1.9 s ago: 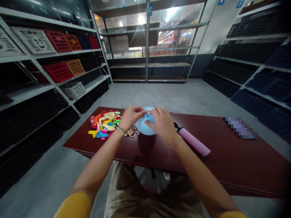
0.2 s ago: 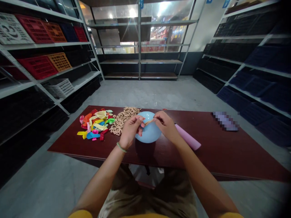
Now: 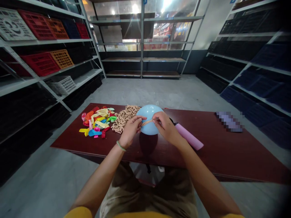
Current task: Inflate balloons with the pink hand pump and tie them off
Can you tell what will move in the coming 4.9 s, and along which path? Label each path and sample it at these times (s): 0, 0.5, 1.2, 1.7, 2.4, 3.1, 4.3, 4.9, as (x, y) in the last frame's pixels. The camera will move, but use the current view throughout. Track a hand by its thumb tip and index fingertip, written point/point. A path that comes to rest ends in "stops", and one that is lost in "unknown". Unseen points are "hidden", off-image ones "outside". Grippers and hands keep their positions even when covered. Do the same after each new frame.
light blue balloon: (150, 119) (154, 126) (148, 116) (148, 118) (154, 119) (152, 120) (149, 119) (150, 121)
left hand: (144, 118)/(146, 119) (145, 119)/(146, 121) (143, 123)/(144, 125) (142, 122)/(140, 125) (145, 125)/(143, 127) (149, 125)/(146, 124) (143, 122)/(143, 128) (150, 126)/(147, 132)
right hand: (154, 120)/(153, 121) (151, 120)/(148, 121) (153, 121)/(151, 121) (152, 124)/(150, 125) (151, 124)/(149, 125) (151, 122)/(149, 123) (150, 120)/(148, 121) (144, 120)/(143, 123)

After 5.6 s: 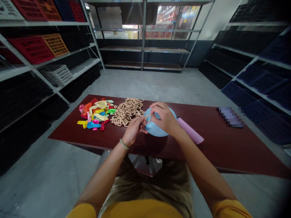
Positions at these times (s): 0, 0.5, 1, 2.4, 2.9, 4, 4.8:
light blue balloon: (160, 121) (163, 119) (159, 119) (159, 117) (158, 106) (160, 100) (161, 84)
tan twist tie: (148, 119) (144, 117) (147, 119) (145, 118) (143, 119) (150, 121) (150, 99)
left hand: (145, 116)/(145, 123) (143, 117)/(144, 119) (148, 117)/(147, 118) (147, 112)/(146, 113) (140, 107)/(140, 110) (143, 113)/(142, 116) (123, 113)/(125, 113)
right hand: (152, 115)/(151, 116) (153, 120)/(149, 119) (154, 120)/(152, 120) (151, 116)/(151, 117) (151, 125)/(150, 126) (170, 110)/(173, 101) (162, 86)/(175, 86)

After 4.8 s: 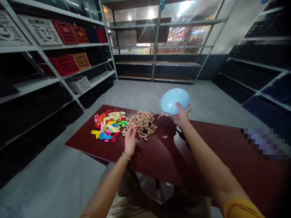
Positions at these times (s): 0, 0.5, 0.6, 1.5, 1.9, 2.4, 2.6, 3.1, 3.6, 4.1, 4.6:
light blue balloon: (176, 101) (164, 112) hidden hidden hidden hidden hidden hidden hidden hidden hidden
pale yellow balloon: hidden hidden hidden (119, 129) (146, 136) (161, 136) (154, 136) (146, 131) (138, 129) (139, 128) (132, 128)
pink hand pump: (206, 153) (206, 153) (206, 153) (206, 153) (206, 153) (206, 153) (206, 153) (194, 146) (167, 156) (161, 154) (155, 151)
left hand: (136, 128)/(137, 127) (114, 128)/(115, 127) (110, 127)/(110, 126) (106, 131)/(107, 129) (147, 142)/(147, 143) (161, 144)/(162, 144) (155, 134)/(155, 134) (147, 130)/(148, 129) (139, 128)/(141, 127) (142, 128)/(143, 127) (135, 126)/(137, 129)

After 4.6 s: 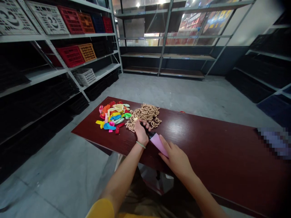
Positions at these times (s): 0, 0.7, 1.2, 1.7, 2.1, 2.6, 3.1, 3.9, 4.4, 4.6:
pale yellow balloon: (136, 119) (135, 110) (143, 110) (139, 110) (137, 111) (139, 110) (140, 110) (140, 110) (140, 109) (143, 108)
pink hand pump: (159, 144) (160, 143) (163, 145) (171, 156) (159, 144) (171, 154) (166, 149) (166, 149) (159, 144) (164, 149)
left hand: (140, 118)/(141, 121) (140, 116)/(142, 119) (146, 117)/(149, 120) (142, 116)/(145, 120) (142, 116)/(144, 120) (143, 116)/(145, 120) stops
right hand: (162, 152)/(161, 136) (167, 153)/(166, 138) (168, 155)/(169, 140) (181, 172)/(176, 154) (164, 154)/(161, 139) (178, 169)/(173, 153) (173, 163)/(169, 148) (174, 164)/(171, 150) (164, 155)/(163, 141) (171, 163)/(168, 148)

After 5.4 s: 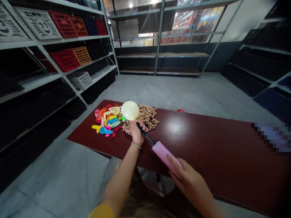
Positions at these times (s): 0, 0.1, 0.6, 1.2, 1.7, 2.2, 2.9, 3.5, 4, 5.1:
pale yellow balloon: (130, 111) (130, 110) (130, 111) (131, 110) (130, 109) (130, 107) (133, 109) (137, 107) stops
pink hand pump: (165, 156) (170, 161) (156, 147) (155, 146) (168, 160) (158, 151) (157, 149) (157, 148) (168, 162) (157, 148)
right hand: (175, 171)/(168, 156) (181, 177)/(173, 161) (162, 158)/(157, 143) (162, 157)/(159, 143) (176, 175)/(172, 158) (164, 163)/(161, 149) (162, 161)/(159, 146) (162, 160)/(160, 145) (176, 177)/(171, 160) (161, 159)/(159, 144)

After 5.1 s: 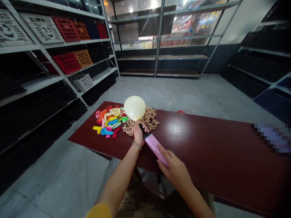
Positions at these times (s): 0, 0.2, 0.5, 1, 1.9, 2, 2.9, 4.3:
pale yellow balloon: (135, 108) (133, 108) (132, 107) (132, 109) (155, 109) (157, 110) (165, 115) (171, 130)
pink hand pump: (156, 148) (159, 153) (159, 153) (157, 151) (208, 146) (208, 146) (213, 148) (213, 148)
left hand: (139, 120)/(141, 123) (137, 119)/(140, 123) (138, 120)/(141, 123) (139, 120)/(142, 123) (153, 124)/(153, 129) (154, 125)/(155, 130) (160, 129)/(158, 134) (152, 138)/(151, 145)
right hand: (160, 159)/(158, 145) (165, 167)/(162, 152) (165, 165)/(162, 149) (163, 163)/(161, 148) (215, 158)/(216, 146) (213, 156)/(215, 145) (202, 145)/(202, 131) (158, 139)/(153, 140)

